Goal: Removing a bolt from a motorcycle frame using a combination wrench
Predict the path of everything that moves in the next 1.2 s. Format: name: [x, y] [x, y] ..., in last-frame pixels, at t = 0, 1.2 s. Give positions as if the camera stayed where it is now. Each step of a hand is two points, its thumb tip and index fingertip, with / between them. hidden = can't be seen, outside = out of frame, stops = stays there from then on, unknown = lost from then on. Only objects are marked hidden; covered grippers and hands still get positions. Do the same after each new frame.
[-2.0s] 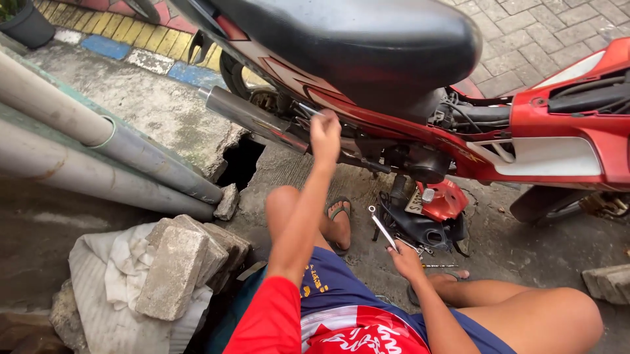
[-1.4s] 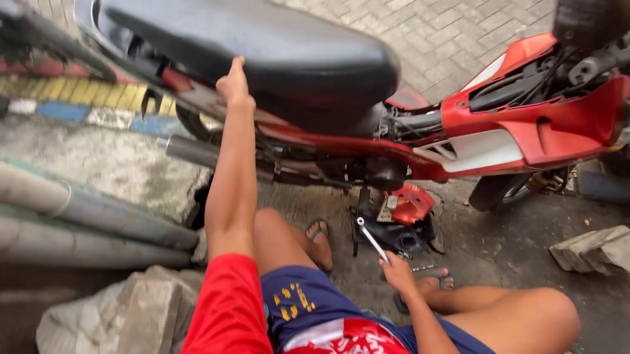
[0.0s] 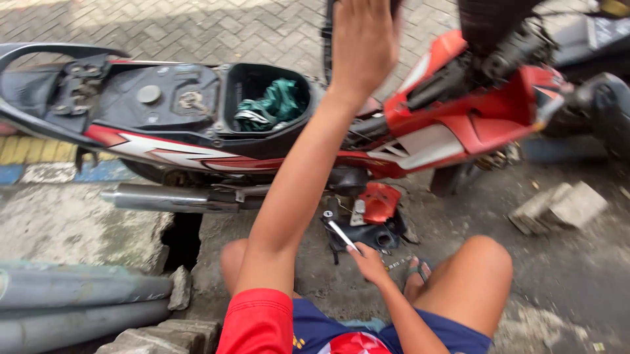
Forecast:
chrome socket wrench: [342, 233] [209, 43]
right hand: [350, 249]/[349, 250] [211, 49]/[215, 51]

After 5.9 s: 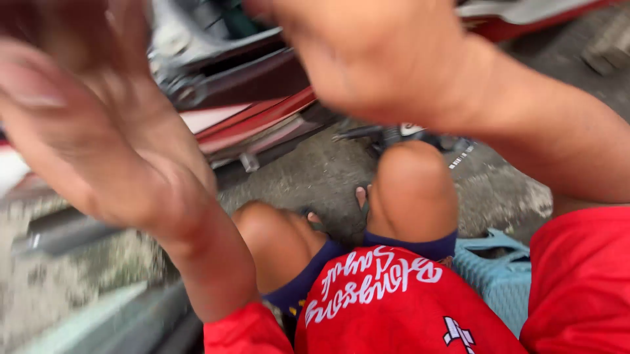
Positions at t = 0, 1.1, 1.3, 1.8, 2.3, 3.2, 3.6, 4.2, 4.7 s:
chrome socket wrench: hidden [291, 146] [289, 148] [328, 145] [339, 151] [159, 150] [189, 141] [176, 155] [205, 137]
steel combination wrench: hidden hidden hidden [464, 157] [498, 86] outside [157, 28] [196, 36] [199, 44]
left hand: [96, 87]/[101, 36] [308, 135]/[307, 145] [306, 137]/[306, 147] [336, 142]/[350, 142] [338, 146]/[353, 151] [160, 129]/[182, 120] [200, 114]/[212, 104] [173, 122]/[179, 121] [200, 108]/[193, 120]

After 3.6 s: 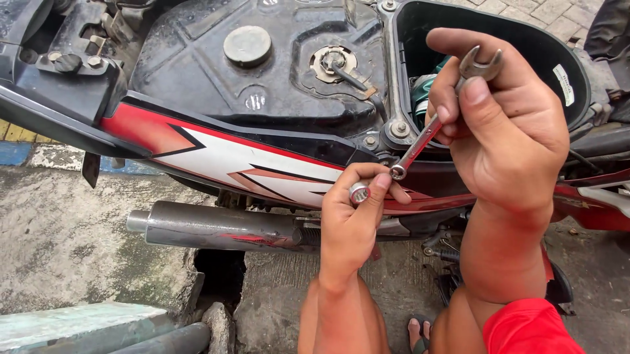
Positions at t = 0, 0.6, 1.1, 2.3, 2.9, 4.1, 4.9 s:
chrome socket wrench: [359, 193] [344, 199] [367, 195] [339, 206] [364, 203] [370, 199] [360, 205]
steel combination wrench: [441, 116] [434, 128] [430, 134] [408, 133] [457, 141] [412, 133] [504, 113]
left hand: [385, 177]/[392, 174] [362, 174]/[359, 176] [376, 174]/[365, 180] [371, 178]/[361, 182] [387, 180]/[374, 183] [384, 173]/[371, 184] [379, 176]/[377, 178]
right hand: [473, 82]/[436, 39] [455, 108]/[450, 100] [451, 113]/[448, 106] [415, 110]/[417, 92] [490, 121]/[522, 106] [414, 116]/[428, 112] [481, 112]/[499, 99]

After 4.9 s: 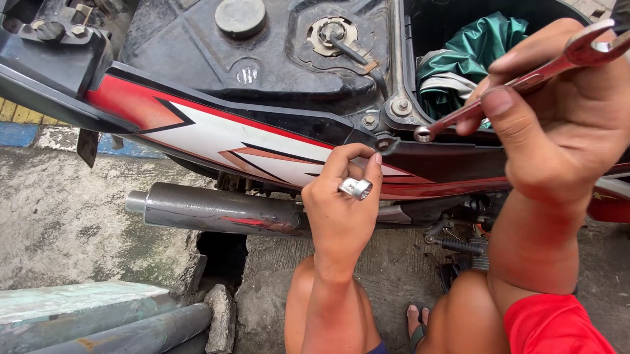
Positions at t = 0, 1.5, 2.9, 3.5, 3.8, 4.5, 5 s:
chrome socket wrench: [355, 188] [331, 195] [341, 192] [364, 186] [361, 183] [322, 197] [346, 188]
steel combination wrench: [512, 87] [477, 120] [448, 121] [439, 119] [419, 114] [455, 108] [440, 123]
left hand: [376, 158]/[374, 160] [359, 161]/[355, 161] [369, 158]/[366, 157] [377, 157]/[366, 163] [375, 155]/[363, 162] [345, 158]/[341, 159] [366, 155]/[362, 160]
right hand: [487, 85]/[508, 71] [434, 129]/[499, 68] [448, 109]/[489, 92] [437, 109]/[472, 93] [417, 103]/[443, 76] [433, 105]/[448, 98] [437, 117]/[435, 121]

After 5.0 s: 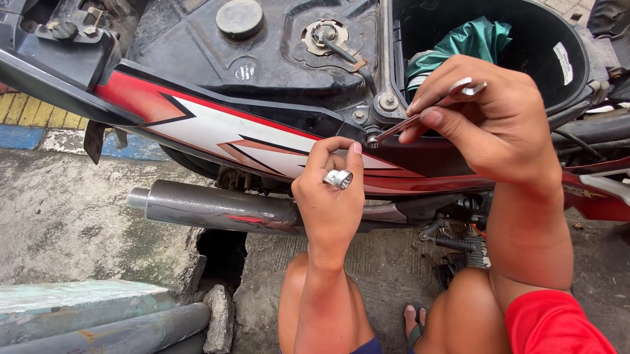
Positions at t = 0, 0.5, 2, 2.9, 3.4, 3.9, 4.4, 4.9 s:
chrome socket wrench: [339, 179] [342, 179] [377, 186] [334, 182] [347, 184] [377, 180] [335, 180] [327, 180]
steel combination wrench: [423, 114] [418, 115] [453, 91] [392, 113] [529, 79] [506, 78] [418, 110] [372, 112]
left hand: [356, 147]/[353, 152] [360, 147]/[357, 154] [375, 146]/[370, 144] [355, 145]/[354, 143] [366, 151]/[363, 146] [377, 145]/[372, 145] [357, 146]/[355, 143] [346, 144]/[344, 143]
right hand: [421, 109]/[419, 112] [416, 109]/[415, 116] [437, 96]/[438, 91] [383, 111]/[390, 105] [550, 68]/[556, 53] [491, 79]/[503, 64] [401, 111]/[414, 106] [365, 116]/[369, 115]

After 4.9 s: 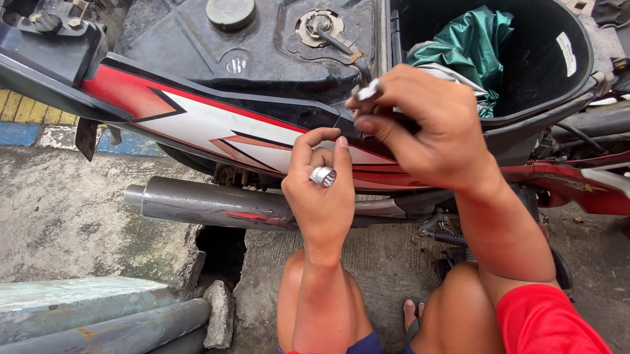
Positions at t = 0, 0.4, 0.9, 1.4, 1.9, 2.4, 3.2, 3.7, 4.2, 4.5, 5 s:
chrome socket wrench: [323, 176] [359, 177] [376, 178] [332, 178] [331, 177] [331, 176] [380, 177] [326, 178] [349, 172] [351, 172] [304, 184]
steel combination wrench: [367, 106] [473, 71] [467, 78] [401, 108] [394, 103] [338, 135] [433, 94] [432, 111] [429, 109] [404, 99] [368, 111]
left hand: [342, 140]/[340, 138] [372, 145]/[369, 138] [374, 138]/[368, 138] [352, 140]/[347, 139] [349, 140]/[345, 142] [347, 142]/[342, 142] [376, 138]/[370, 141] [352, 144]/[343, 150] [365, 143]/[352, 149] [366, 143]/[353, 151] [330, 148]/[322, 157]
right hand: [361, 110]/[364, 109] [451, 71]/[456, 60] [449, 75]/[453, 66] [387, 104]/[395, 110] [384, 102]/[385, 109] [346, 135]/[339, 128] [415, 93]/[423, 89] [411, 109]/[430, 109] [414, 115]/[428, 113] [391, 98]/[403, 87] [358, 116]/[368, 109]

